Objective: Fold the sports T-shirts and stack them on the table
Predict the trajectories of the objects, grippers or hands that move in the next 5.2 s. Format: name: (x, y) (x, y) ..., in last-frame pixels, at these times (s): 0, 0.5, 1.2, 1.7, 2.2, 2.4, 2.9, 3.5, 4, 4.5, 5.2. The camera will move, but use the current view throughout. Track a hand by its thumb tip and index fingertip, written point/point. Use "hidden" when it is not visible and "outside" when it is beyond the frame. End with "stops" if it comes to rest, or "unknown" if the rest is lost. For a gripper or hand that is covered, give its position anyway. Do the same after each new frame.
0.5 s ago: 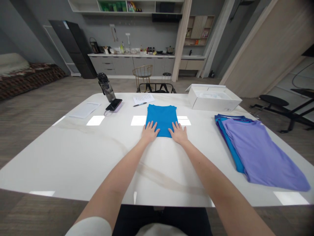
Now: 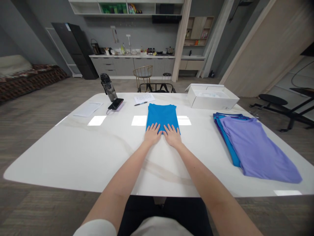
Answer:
bright blue sports T-shirt: (163, 119) (163, 120) (162, 120) (163, 129) (164, 147) (164, 148) (165, 147) (164, 148) (165, 146) (200, 140) outside
left hand: (161, 131)/(160, 125) (151, 134)/(150, 128) (144, 134)/(147, 134) (144, 143)/(146, 144) (139, 172)/(144, 170) (140, 174)/(144, 172) (147, 147)/(147, 148) (152, 124)/(149, 121) (151, 121)/(151, 120) (192, 113)/(195, 110) (285, 129)/(282, 128)
right hand: (163, 132)/(164, 126) (174, 135)/(176, 129) (180, 134)/(179, 134) (183, 145)/(181, 147) (191, 172)/(188, 173) (189, 173)/(188, 175) (182, 145)/(183, 144) (174, 124)/(177, 122) (177, 123)/(178, 121) (239, 126)/(233, 121) outside

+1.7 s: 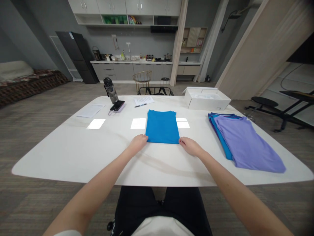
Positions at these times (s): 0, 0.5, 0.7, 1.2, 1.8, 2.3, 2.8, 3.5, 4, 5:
bright blue sports T-shirt: (162, 127) (163, 142) (163, 143) (164, 143) (163, 146) (164, 143) (194, 134) (293, 164) (257, 145) (239, 139)
stack of folded purple and blue T-shirts: (243, 141) (243, 141) (243, 141) (243, 141) (243, 141) (243, 141) (243, 141) (243, 141) (243, 141) (238, 150)
left hand: (144, 140)/(147, 142) (140, 165)/(145, 164) (142, 166)/(145, 166) (148, 143)/(148, 144) (152, 123)/(149, 120) (151, 120)/(151, 119) (186, 110)/(189, 107) (264, 122)/(262, 121) (242, 114)/(241, 113) (223, 124)/(213, 120)
right hand: (181, 142)/(179, 143) (188, 165)/(185, 166) (187, 166)/(185, 167) (180, 141)/(181, 141) (172, 123)/(175, 121) (175, 122)/(176, 120) (225, 119)/(221, 115) outside (288, 119)/(283, 116) (253, 125)/(253, 127)

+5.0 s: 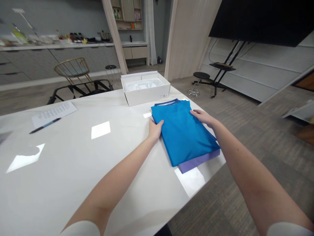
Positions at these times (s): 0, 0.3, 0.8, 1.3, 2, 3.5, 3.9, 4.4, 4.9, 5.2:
bright blue sports T-shirt: (182, 130) (181, 130) (124, 158) outside outside outside (53, 166) (77, 160) (67, 186) (80, 179)
stack of folded purple and blue T-shirts: (185, 139) (185, 137) (131, 162) outside outside outside stops
left hand: (163, 119)/(154, 116) (169, 126)/(160, 120) (105, 152)/(98, 141) outside outside (10, 164)/(26, 159) (72, 158)/(77, 152) (70, 166)/(74, 157) (71, 159)/(74, 156) (79, 144)/(78, 141)
right hand: (190, 110)/(192, 110) (188, 121)/(188, 118) (132, 150)/(137, 140) unknown

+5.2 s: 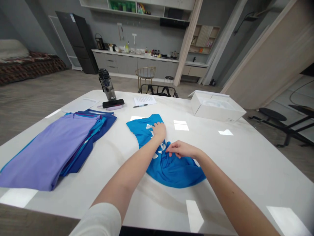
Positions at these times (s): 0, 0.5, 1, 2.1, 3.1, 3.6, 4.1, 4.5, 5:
bright blue sports T-shirt: (164, 152) (171, 155) (168, 157) (169, 152) (170, 153) (168, 153) (171, 148) (168, 152) (171, 154)
left hand: (164, 128)/(162, 126) (167, 125)/(169, 124) (162, 121)/(160, 123) unknown
right hand: (167, 151)/(167, 154) (179, 134)/(186, 126) (166, 129)/(166, 128) (181, 126)/(179, 123) (168, 131)/(174, 132) (176, 130)/(176, 133) (201, 136)/(200, 131) (178, 137)/(175, 135) (179, 133)/(178, 133)

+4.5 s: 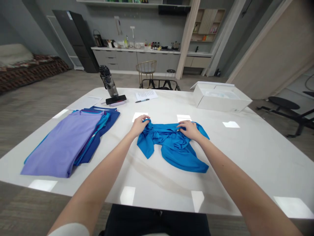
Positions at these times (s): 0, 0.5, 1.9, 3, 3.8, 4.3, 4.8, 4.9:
bright blue sports T-shirt: (171, 144) (173, 145) (169, 149) (168, 140) (169, 143) (170, 136) (169, 129) (169, 129)
left hand: (148, 120)/(150, 118) (154, 123)/(155, 122) (151, 106)/(150, 108) (134, 111)/(131, 111) (152, 107)/(151, 106) (156, 101)/(155, 98) (169, 131)/(169, 130) (171, 142)/(171, 139)
right hand: (180, 129)/(177, 127) (181, 124)/(180, 124) (183, 108)/(183, 110) (204, 117)/(205, 118) (181, 109)/(182, 108) (179, 102)/(180, 99) (171, 127)/(169, 124) (171, 137)/(170, 135)

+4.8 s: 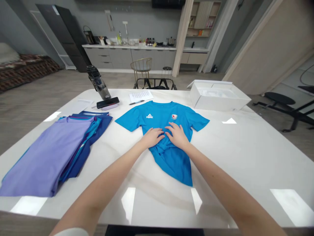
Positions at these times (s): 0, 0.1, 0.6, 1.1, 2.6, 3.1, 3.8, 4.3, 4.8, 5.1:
bright blue sports T-shirt: (165, 133) (165, 134) (165, 142) (165, 159) (161, 158) (162, 163) (164, 160) (162, 160) stops
left hand: (165, 136)/(165, 134) (167, 148)/(167, 145) (156, 157)/(157, 156) (166, 203)/(169, 197) (139, 197)/(140, 193) (142, 208)/(140, 205) (122, 178)/(127, 168) (138, 155)/(137, 144) (139, 137)/(134, 127) (131, 118)/(130, 112)
right hand: (167, 132)/(165, 128) (167, 143)/(166, 140) (173, 170)/(173, 169) (172, 192)/(172, 184) (191, 197)/(198, 203) (197, 202)/(199, 201) (198, 175)/(200, 171) (185, 152)/(186, 144) (188, 135)/(190, 129) (187, 115)/(188, 112)

